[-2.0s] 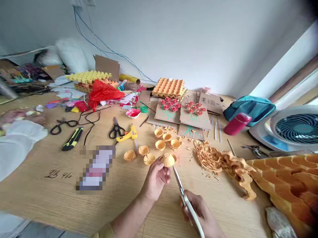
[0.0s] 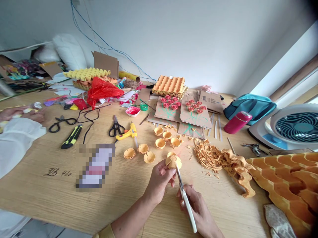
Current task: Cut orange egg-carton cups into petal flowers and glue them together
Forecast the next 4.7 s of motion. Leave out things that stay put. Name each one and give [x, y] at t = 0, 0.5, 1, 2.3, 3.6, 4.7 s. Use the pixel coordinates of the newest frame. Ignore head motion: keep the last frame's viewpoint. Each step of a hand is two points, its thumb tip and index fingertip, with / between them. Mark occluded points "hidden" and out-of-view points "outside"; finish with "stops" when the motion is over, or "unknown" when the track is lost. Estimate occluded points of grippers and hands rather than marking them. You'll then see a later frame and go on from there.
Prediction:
white-handled scissors: [184, 193] [184, 193] [184, 192] [191, 173] [190, 175] [190, 175]
orange egg-carton cup with petal slits: [173, 161] [174, 161] [173, 161] [163, 160] stops
orange egg-carton cup: [171, 154] [171, 154] [171, 154] [171, 154] [180, 158] [174, 163]
left hand: [177, 169]/[175, 169] [178, 169]/[175, 169] [178, 168]/[175, 168] [158, 165]/[160, 169] [180, 167]/[182, 169] [176, 169]/[171, 167]
right hand: [181, 198]/[181, 204] [180, 197]/[183, 206] [182, 195]/[187, 206] [189, 181]/[190, 180] [190, 185]/[188, 180] [189, 182]/[192, 185]

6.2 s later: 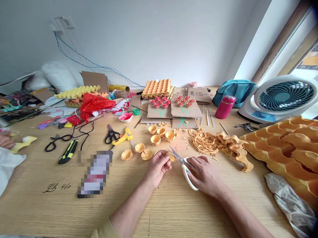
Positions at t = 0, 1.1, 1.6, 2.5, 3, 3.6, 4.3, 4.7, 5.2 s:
white-handled scissors: [184, 166] [190, 157] [190, 157] [183, 166] [183, 167] stops
orange egg-carton cup: [171, 157] [179, 161] [179, 160] [172, 157] [174, 159] [174, 159] [174, 160] [172, 159] [171, 160]
left hand: [172, 156]/[168, 155] [179, 163]/[177, 160] [180, 163]/[176, 160] [173, 156]/[171, 157] [176, 158]/[174, 158] [177, 159]/[175, 159] [176, 160]/[176, 160] [175, 159]/[176, 159] [176, 161]/[174, 162]
right hand: [186, 171]/[187, 170] [182, 165]/[185, 162] [183, 164]/[185, 163] [184, 174]/[185, 165] [184, 175]/[185, 166] [183, 177]/[185, 166] [183, 178]/[188, 173] stops

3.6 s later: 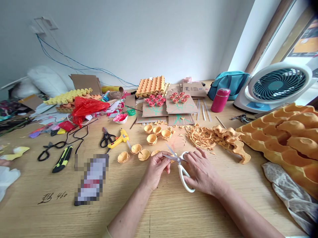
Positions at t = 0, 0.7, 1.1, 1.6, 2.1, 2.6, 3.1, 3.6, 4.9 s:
white-handled scissors: [181, 165] [182, 166] [181, 166] [182, 166] [182, 167] [184, 159] [186, 157] [187, 157] [181, 167]
orange egg-carton cup: [170, 158] [170, 159] [168, 158] [167, 159] [165, 158] [170, 158] [175, 169] [175, 163] [165, 155]
left hand: [173, 157]/[172, 158] [172, 158]/[172, 158] [172, 158]/[172, 158] [173, 159]/[171, 161] [171, 159]/[164, 155] [170, 158]/[166, 152] [181, 170]/[178, 158] [183, 170]/[179, 154] [169, 161]/[165, 151]
right hand: [181, 175]/[183, 163] [181, 176]/[186, 170] [182, 176]/[189, 172] [182, 177]/[188, 171] [182, 177]/[190, 174] [183, 164]/[186, 167] [181, 166]/[183, 163] [180, 167]/[182, 161] [179, 177]/[180, 171]

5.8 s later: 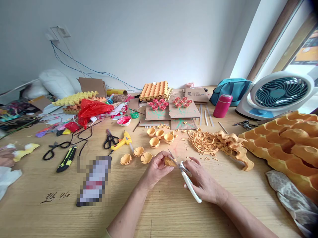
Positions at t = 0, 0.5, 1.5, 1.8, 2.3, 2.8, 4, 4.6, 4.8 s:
white-handled scissors: [184, 174] [185, 174] [185, 173] [185, 173] [183, 174] [184, 169] [188, 162] [182, 169] [182, 169]
left hand: [176, 168]/[171, 161] [175, 167]/[171, 156] [170, 161]/[166, 151] [169, 160]/[164, 150] [167, 158]/[164, 150] [170, 161]/[166, 154] [172, 162]/[167, 154] [170, 156]/[168, 155] [170, 156]/[168, 157]
right hand: [182, 183]/[185, 177] [182, 182]/[188, 180] [183, 179]/[188, 182] [182, 178]/[188, 183] [182, 178]/[190, 183] [182, 174]/[188, 178] [188, 165]/[187, 173] [180, 174]/[186, 179] [182, 174]/[186, 179]

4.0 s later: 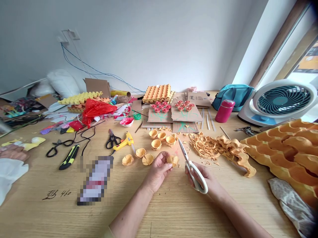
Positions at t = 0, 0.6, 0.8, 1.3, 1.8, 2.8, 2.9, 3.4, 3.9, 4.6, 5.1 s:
white-handled scissors: [190, 165] [184, 172] [183, 172] [185, 171] [185, 170] [185, 172] [185, 173] [185, 175] stops
left hand: [174, 165]/[169, 156] [172, 159]/[170, 157] [172, 158]/[170, 159] [171, 158]/[169, 159] [173, 160]/[172, 161] [176, 164]/[176, 163] [176, 164]/[176, 163] [174, 164]/[176, 163] [174, 165]/[175, 167] [175, 167]/[173, 168] [173, 166]/[167, 158]
right hand: [190, 169]/[188, 177] [182, 177]/[187, 183] [183, 178]/[187, 182] [186, 176]/[190, 178] [187, 177]/[189, 174] [186, 181]/[188, 175] [186, 181]/[190, 177] [185, 183]/[192, 183] [185, 185]/[193, 183] [186, 186]/[193, 185] [186, 185]/[193, 187]

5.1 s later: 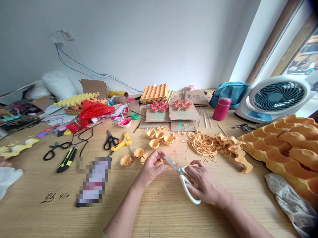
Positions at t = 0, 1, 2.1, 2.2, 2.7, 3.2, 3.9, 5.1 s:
white-handled scissors: [183, 175] [188, 164] [192, 158] [190, 161] [184, 171] stops
orange egg-carton cup: [168, 165] [177, 177] [176, 162] [172, 158] [166, 156] [167, 156] [169, 159] [169, 158]
left hand: [170, 165]/[165, 157] [182, 173]/[181, 164] [178, 167]/[175, 155] [175, 164]/[172, 152] [169, 160]/[166, 149] [170, 161]/[167, 152] [173, 163]/[169, 156] [172, 161]/[167, 152]
right hand: [184, 183]/[191, 185] [182, 175]/[185, 171] [186, 167]/[187, 165] [186, 166]/[187, 172] [179, 175]/[183, 180] [178, 176]/[182, 182] [179, 179]/[182, 181] [181, 178]/[184, 181]

